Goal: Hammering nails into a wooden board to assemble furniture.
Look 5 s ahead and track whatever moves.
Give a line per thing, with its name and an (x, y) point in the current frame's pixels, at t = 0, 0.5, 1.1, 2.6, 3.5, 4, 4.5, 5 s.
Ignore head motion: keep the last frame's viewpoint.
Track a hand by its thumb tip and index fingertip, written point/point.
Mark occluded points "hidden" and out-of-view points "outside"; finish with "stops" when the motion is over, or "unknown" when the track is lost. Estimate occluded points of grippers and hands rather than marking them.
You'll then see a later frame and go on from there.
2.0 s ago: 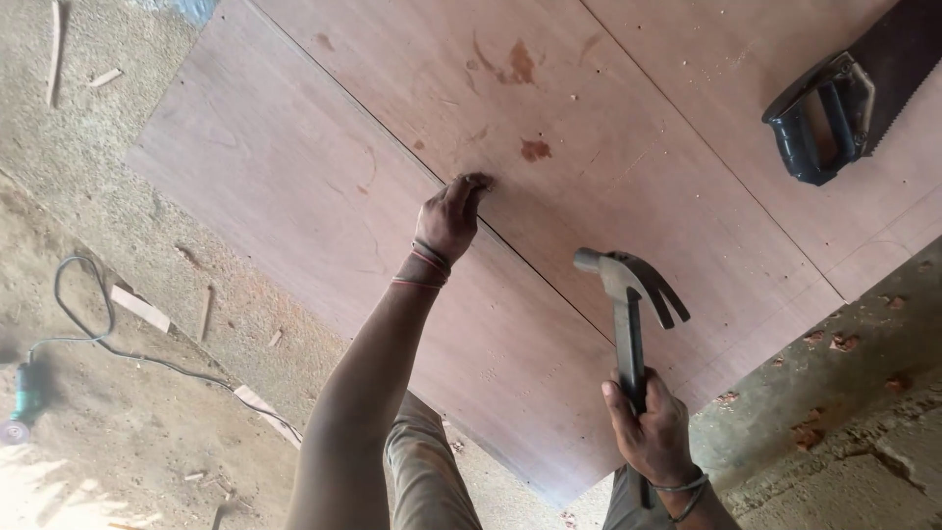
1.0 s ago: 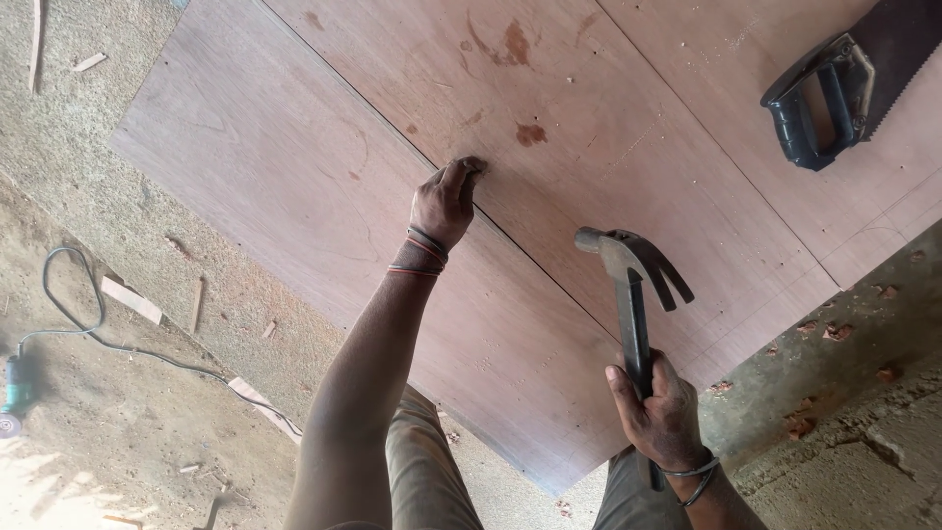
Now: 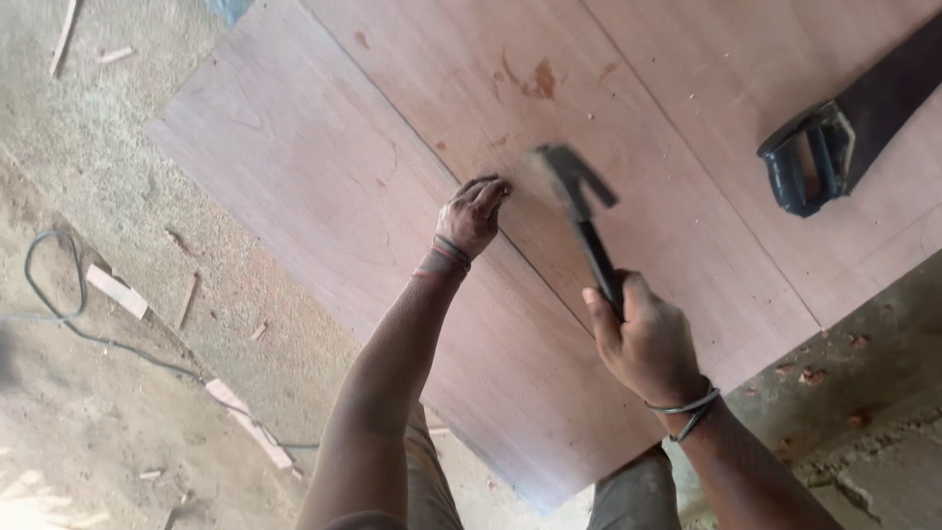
claw hammer with black handle: (589, 236) (554, 240) (556, 232) (608, 416) outside outside outside outside
small bunch of nails: (505, 188) hidden hidden (529, 294) (400, 424) (321, 503) (337, 516) (317, 518)
left hand: (500, 190)/(504, 182) (503, 196)/(503, 186) (503, 191)/(503, 181) (512, 294)/(512, 286) outside (340, 517)/(337, 512) outside/(349, 522) outside/(332, 525)
right hand: (587, 295)/(601, 295) (568, 295)/(584, 299) (569, 282)/(594, 291) (599, 452)/(620, 461) outside outside outside outside

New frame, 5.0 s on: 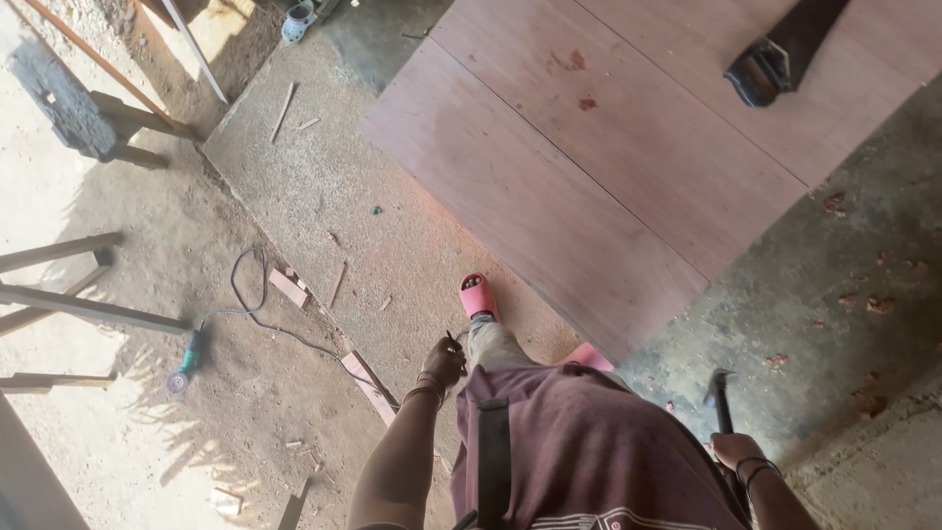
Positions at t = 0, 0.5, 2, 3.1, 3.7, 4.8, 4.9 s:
claw hammer with black handle: (723, 412) (626, 262) (409, 104) (393, 99) (378, 99) (428, 135) (448, 165)
small bunch of nails: (452, 339) (370, 199) (367, 101) (372, 101) hidden (364, 106) (356, 101)
left hand: (463, 349)/(461, 347) (374, 206)/(379, 198) (365, 104)/(368, 100) (369, 108)/(372, 102) (373, 118)/(376, 110) (360, 107)/(364, 106) (351, 103)/(358, 102)
right hand: (708, 438)/(718, 455) (606, 297)/(618, 307) (409, 126)/(419, 120) (393, 116)/(405, 114) (392, 116)/(403, 111) (422, 154)/(434, 158) (443, 184)/(452, 189)

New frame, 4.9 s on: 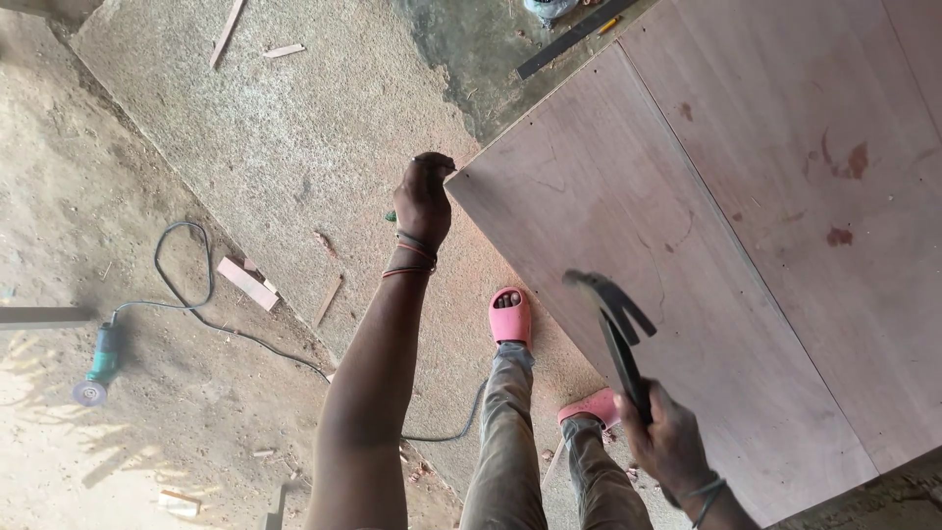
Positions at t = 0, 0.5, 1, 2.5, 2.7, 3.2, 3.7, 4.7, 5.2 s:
claw hammer with black handle: (618, 346) (608, 346) (599, 253) (678, 434) (737, 456) (774, 485) (759, 472) (879, 422) (844, 413)
small bunch of nails: (446, 163) (466, 171) (470, 170) (679, 237) (769, 287) (749, 290) (753, 290) (747, 294) (741, 303)
left hand: (437, 167)/(449, 164) (461, 177)/(467, 172) (464, 176)/(469, 170) (672, 240)/(683, 234) (757, 291)/(772, 284) (739, 295)/(750, 289) (745, 294)/(752, 290) (729, 292)/(754, 292) (728, 290)/(746, 289)
right hand: (622, 399)/(626, 396) (607, 397)/(616, 391) (592, 321)/(609, 312) (672, 484)/(673, 473) (720, 503)/(726, 494) (750, 527)/(757, 521) (741, 520)/(745, 510) (856, 476)/(860, 476) (833, 461)/(835, 461)

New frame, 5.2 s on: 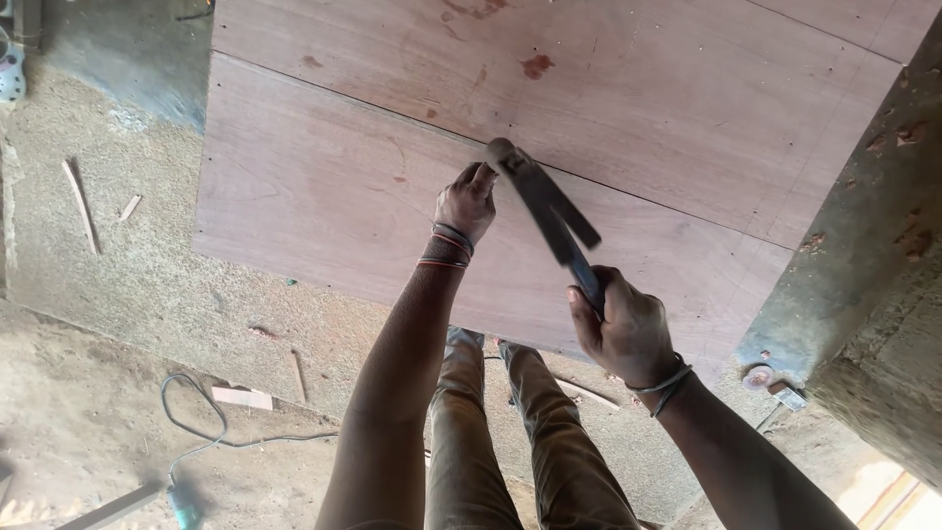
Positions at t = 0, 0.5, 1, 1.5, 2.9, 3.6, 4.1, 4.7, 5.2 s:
claw hammer with black handle: (562, 238) (627, 294) (614, 357) (596, 364) (527, 299) (555, 329) (570, 401) (554, 410) (477, 390)
small bunch of nails: (487, 186) (476, 202) (471, 239) (469, 241) (477, 240) (470, 242) (444, 320) (446, 318) hidden
left hand: (489, 179)/(497, 168) (468, 203)/(473, 198) (464, 247)/(469, 238) (468, 246)/(471, 240) (469, 248)/(474, 238) (466, 250)/(471, 243) (442, 324)/(445, 318) (445, 325)/(449, 319) (449, 326)/(453, 312)
right hand: (574, 291)/(584, 289) (614, 336)/(622, 319) (611, 404)/(618, 403) (596, 410)/(602, 407) (542, 357)/(554, 356) (559, 387)/(567, 383) (566, 451)/(573, 445) (552, 460)/(560, 452) (505, 440)/(519, 433)

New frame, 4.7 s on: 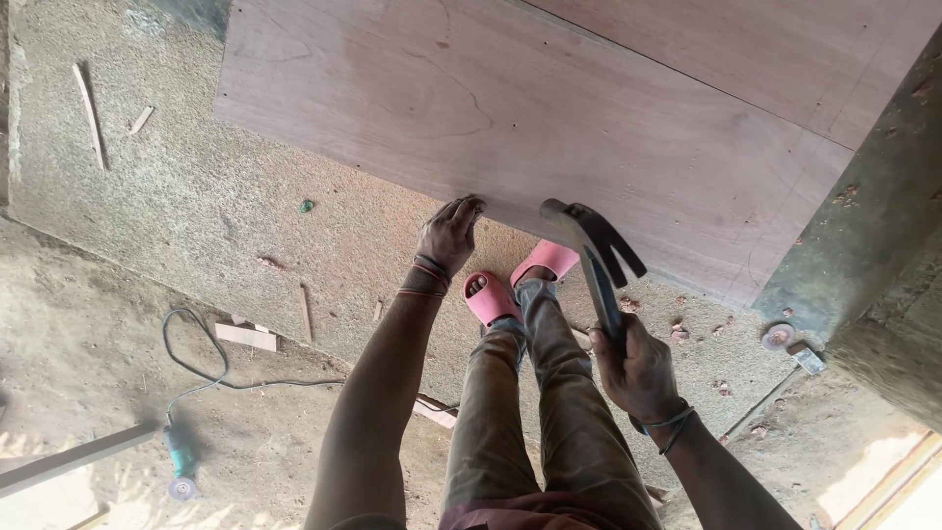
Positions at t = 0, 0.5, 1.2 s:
claw hammer with black handle: (599, 280) (514, 265) (627, 366)
right hand: (595, 332)/(603, 325) (542, 316)/(557, 311) (637, 414)/(646, 407)

